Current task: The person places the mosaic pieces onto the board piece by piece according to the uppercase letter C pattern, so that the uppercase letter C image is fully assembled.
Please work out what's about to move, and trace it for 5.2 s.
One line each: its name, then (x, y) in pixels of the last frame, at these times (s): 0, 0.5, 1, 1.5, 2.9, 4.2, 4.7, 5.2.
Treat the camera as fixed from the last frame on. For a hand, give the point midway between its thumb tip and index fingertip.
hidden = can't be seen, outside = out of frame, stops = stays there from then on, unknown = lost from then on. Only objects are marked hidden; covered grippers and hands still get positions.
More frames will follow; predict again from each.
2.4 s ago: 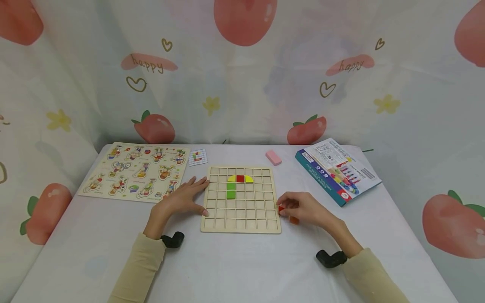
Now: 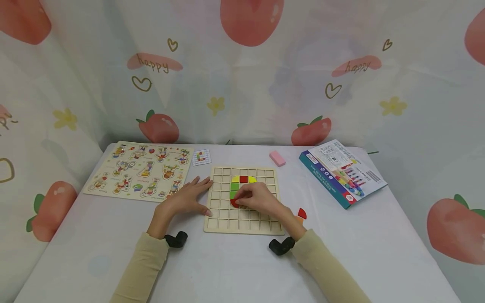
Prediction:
orange square mosaic piece: (299, 221) (299, 221) (299, 221) (299, 221) (299, 221) (296, 221) (280, 212) (265, 207)
right hand: (244, 201) (245, 202) (243, 203) (248, 200) (301, 214) (298, 221) (286, 211) (273, 205)

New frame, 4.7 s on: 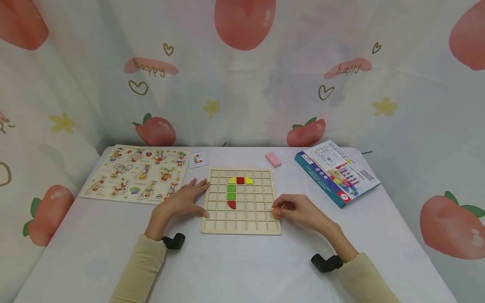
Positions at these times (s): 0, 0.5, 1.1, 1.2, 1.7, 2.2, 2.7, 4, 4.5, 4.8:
orange square mosaic piece: (277, 211) (262, 207) (248, 204) (246, 204) (240, 204) stops
right hand: (282, 211) (270, 205) (258, 203) (256, 203) (249, 204) (250, 205) (266, 203) (301, 212) stops

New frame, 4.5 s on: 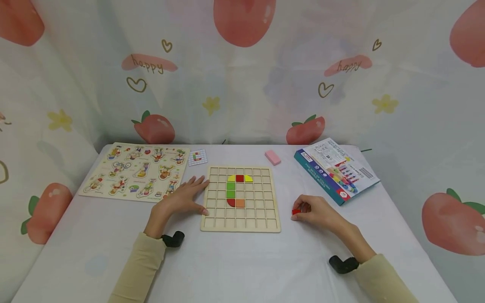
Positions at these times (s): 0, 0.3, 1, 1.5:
red quarter-circle mosaic piece: (296, 211) (294, 209) (270, 203) (256, 202)
right hand: (300, 213) (299, 211) (277, 200) (264, 200)

